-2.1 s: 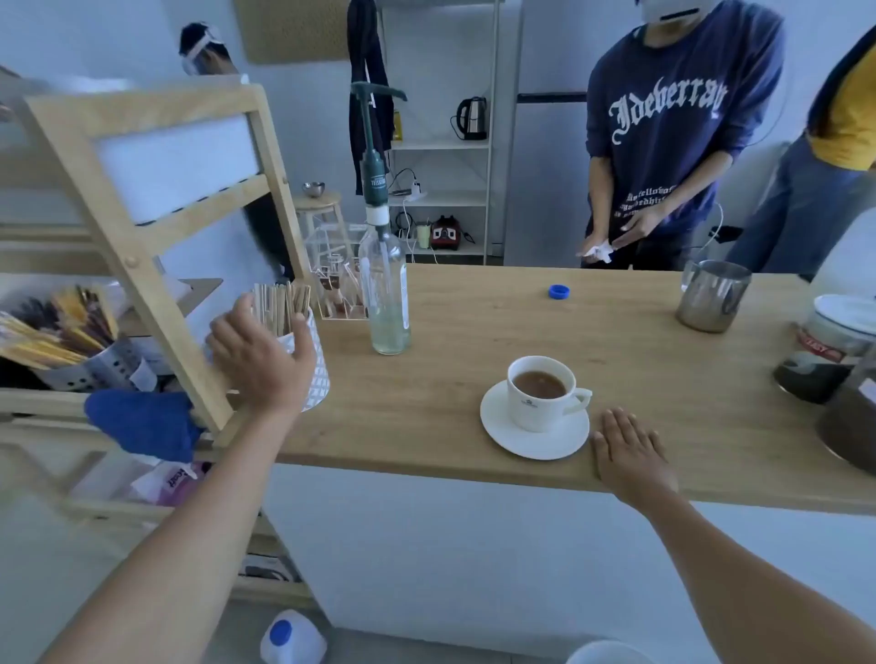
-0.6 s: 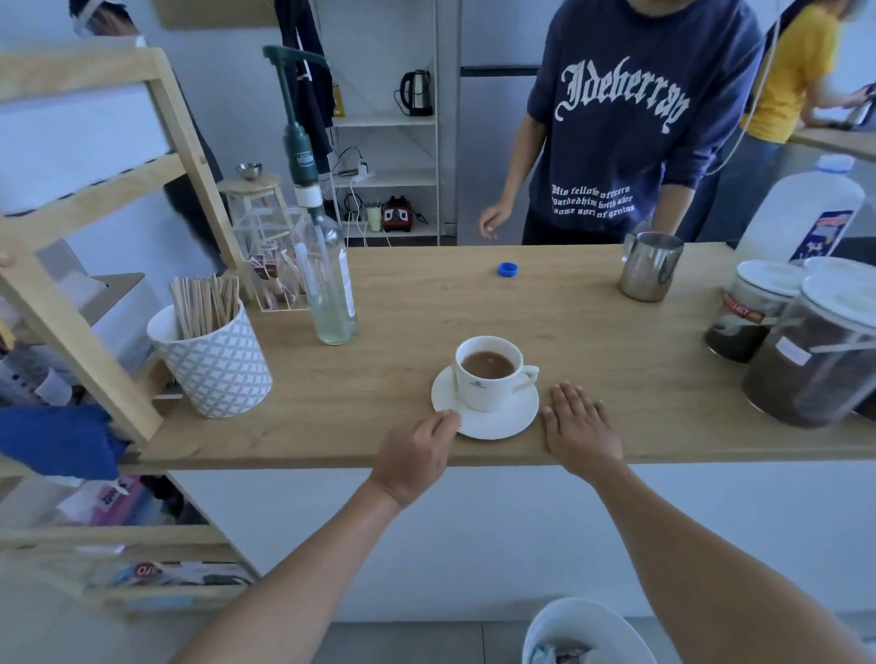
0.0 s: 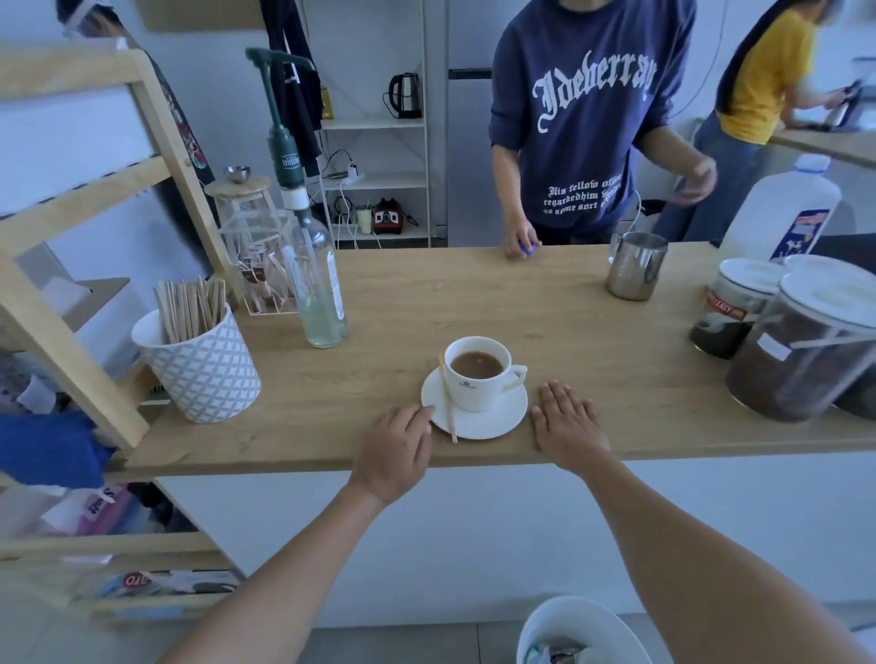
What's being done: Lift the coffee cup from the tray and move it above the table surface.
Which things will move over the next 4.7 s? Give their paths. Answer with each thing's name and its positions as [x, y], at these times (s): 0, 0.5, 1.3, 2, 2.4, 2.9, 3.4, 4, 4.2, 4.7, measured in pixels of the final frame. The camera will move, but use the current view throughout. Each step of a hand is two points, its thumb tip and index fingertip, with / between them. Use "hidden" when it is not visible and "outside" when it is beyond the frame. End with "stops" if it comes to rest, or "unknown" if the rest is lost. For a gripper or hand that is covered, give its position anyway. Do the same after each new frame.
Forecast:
wooden stir stick: [448, 400] [448, 400] [448, 400] [413, 394] [363, 385] [353, 388] [353, 380] stops
white coffee cup: [476, 374] [476, 374] [476, 374] [435, 360] [376, 345] [360, 345] [360, 346] [356, 330] [346, 289] [327, 177]
white saucer: [474, 408] [474, 408] [477, 407] [442, 394] [387, 380] [375, 381] stops
left hand: [425, 427]/[430, 414] [400, 412]/[385, 390] [441, 351]/[436, 389] [408, 342]/[399, 371] [351, 331]/[344, 360] [335, 326]/[331, 363] [325, 320]/[329, 347] [305, 306]/[346, 319] [296, 262]/[334, 277] [265, 134]/[309, 164]
right hand: [538, 406]/[547, 383] [537, 406]/[546, 384] [520, 344]/[510, 388] [466, 344]/[469, 371] [410, 334]/[412, 357] [394, 337]/[399, 359] [399, 330]/[401, 343] [396, 315]/[385, 329] [390, 273]/[378, 290] [375, 153]/[358, 177]

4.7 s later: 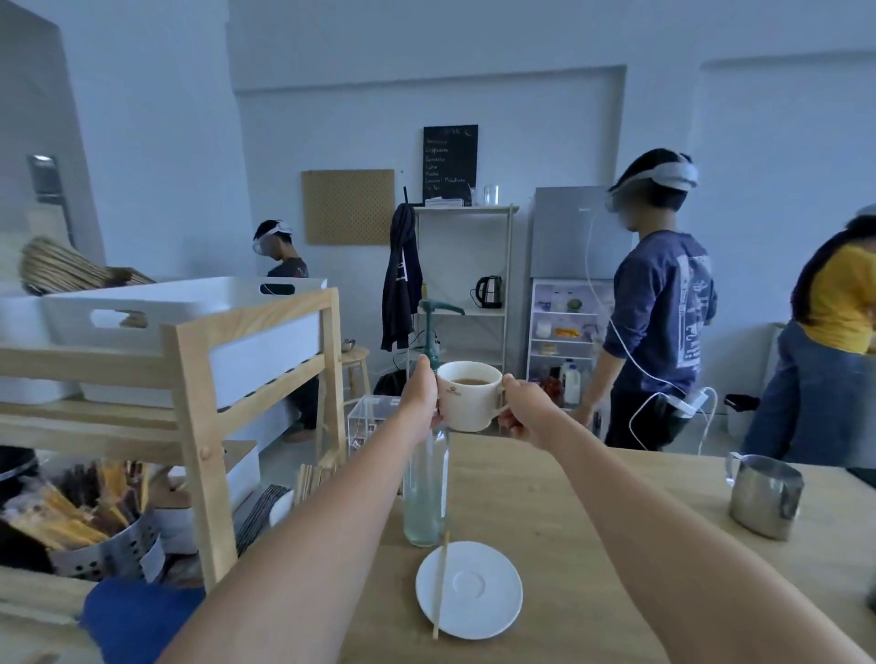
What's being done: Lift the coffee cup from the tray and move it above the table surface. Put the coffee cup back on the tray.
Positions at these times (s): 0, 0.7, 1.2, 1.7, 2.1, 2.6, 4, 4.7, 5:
white coffee cup: [469, 396] [466, 358] [471, 345] [469, 355] [471, 369] [472, 360] [469, 469] [474, 553] [473, 558]
left hand: [423, 357]/[448, 377] [430, 256]/[428, 269] [455, 280]/[449, 276] [447, 299]/[444, 305] [445, 313]/[448, 305] [446, 292]/[448, 299] [427, 442]/[446, 464] [436, 526]/[453, 538] [440, 530]/[457, 539]
right hand: [509, 377]/[492, 394] [503, 343]/[494, 356] [507, 329]/[499, 343] [505, 341]/[497, 355] [507, 356]/[500, 370] [509, 345]/[501, 362] [508, 460]/[503, 474] [507, 545]/[505, 563] [509, 545]/[501, 573]

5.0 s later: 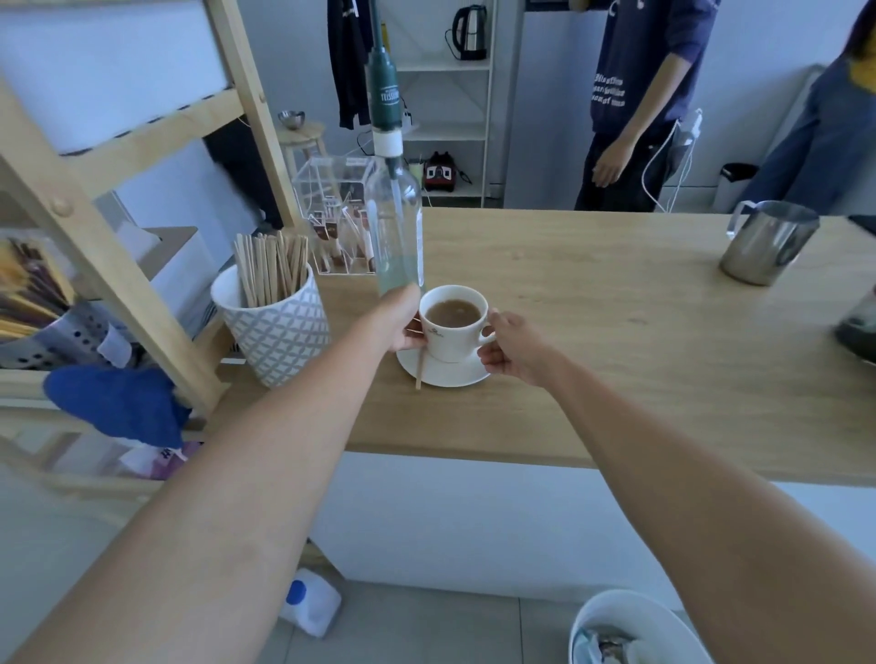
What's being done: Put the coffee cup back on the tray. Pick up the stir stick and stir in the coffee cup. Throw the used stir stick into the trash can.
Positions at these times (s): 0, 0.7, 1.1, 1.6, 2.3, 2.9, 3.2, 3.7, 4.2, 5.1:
wooden stir stick: [420, 359] [420, 359] [422, 355] [471, 251] [473, 283] [470, 289] [467, 277] [505, 308] [534, 315] outside
left hand: [416, 299]/[436, 306] [392, 364]/[379, 341] [393, 364]/[381, 340] [393, 364]/[381, 340] [392, 365]/[380, 339] [393, 365]/[380, 339] [394, 364]/[380, 339] [394, 363]/[380, 338] [386, 340]/[372, 315] [697, 469]/[667, 424]
right hand: [492, 308]/[483, 333] [442, 375]/[422, 353] [426, 375]/[416, 371] [508, 204]/[498, 214] [486, 229]/[480, 238] [478, 225]/[472, 234] [471, 229]/[467, 240] [562, 319]/[544, 308] [578, 349]/[570, 331] outside

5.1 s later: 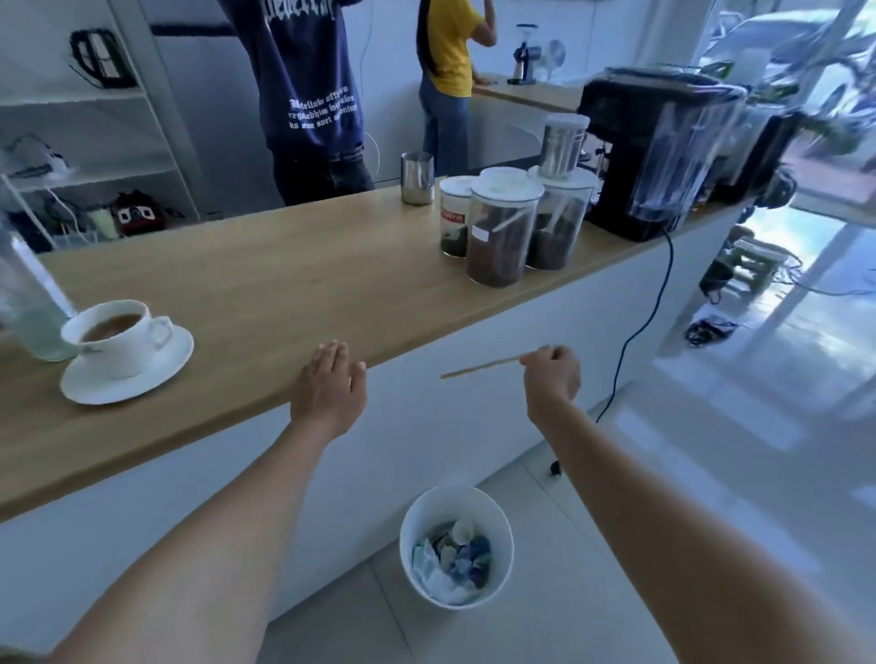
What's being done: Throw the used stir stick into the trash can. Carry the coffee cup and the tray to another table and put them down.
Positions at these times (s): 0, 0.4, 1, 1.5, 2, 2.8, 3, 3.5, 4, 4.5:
wooden stir stick: [487, 364] [485, 441] hidden hidden hidden hidden hidden hidden hidden hidden
white coffee cup: [114, 340] [114, 340] [114, 340] [114, 340] [114, 340] [115, 341] [117, 341] [123, 341] [199, 322] [420, 331]
white saucer: [129, 368] [129, 368] [129, 368] [129, 368] [129, 368] [128, 372] [129, 372] [135, 373] [205, 355] [417, 364]
left hand: [356, 363]/[338, 345] [358, 380]/[341, 361] [362, 387]/[341, 359] [273, 375]/[253, 340] [101, 388]/[67, 374] [66, 304]/[70, 354] [81, 316]/[78, 359] [87, 321]/[91, 365] [167, 300]/[164, 344] [402, 303]/[378, 344]
right hand: [549, 351]/[536, 358] [513, 411]/[506, 417] [481, 418]/[487, 406] [340, 355]/[354, 324] [193, 335]/[226, 325] [143, 317]/[187, 346] [146, 321]/[179, 345] [155, 320]/[180, 345] [226, 302]/[247, 330] [452, 317]/[457, 346]

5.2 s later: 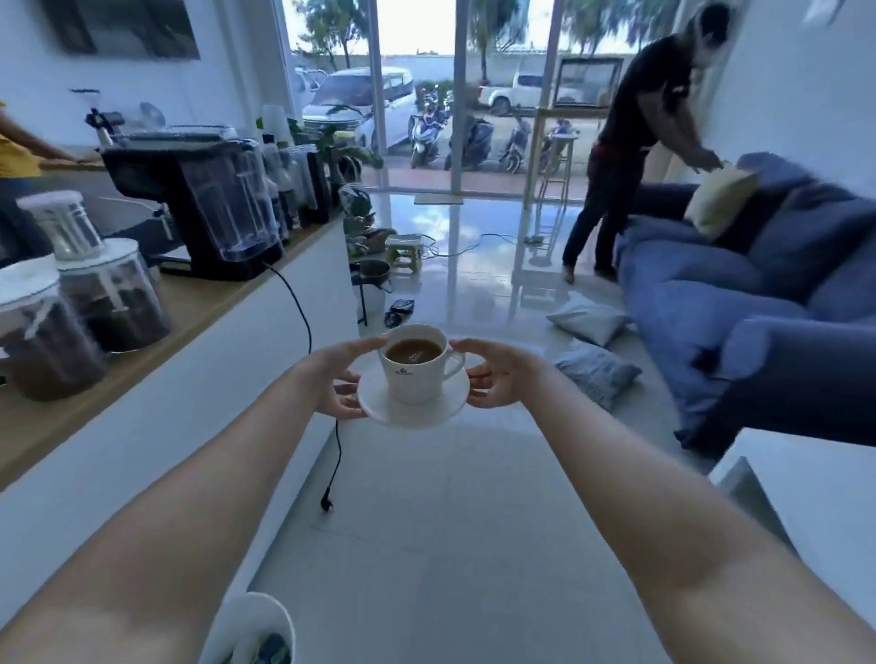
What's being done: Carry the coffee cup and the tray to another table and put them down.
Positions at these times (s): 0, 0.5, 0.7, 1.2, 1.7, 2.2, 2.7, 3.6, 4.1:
white coffee cup: [415, 364] [561, 322] [617, 313] [766, 316] outside outside outside outside outside
white saucer: [413, 394] [553, 345] [607, 334] [750, 334] outside outside outside outside outside
left hand: [399, 340]/[372, 378] [551, 300]/[520, 328] [608, 291]/[579, 316] [766, 293]/[721, 314] outside/[869, 335] outside outside outside outside
right hand: [446, 348]/[452, 377] [588, 312]/[586, 339] [647, 306]/[640, 333] [803, 313]/[792, 334] outside outside outside outside outside

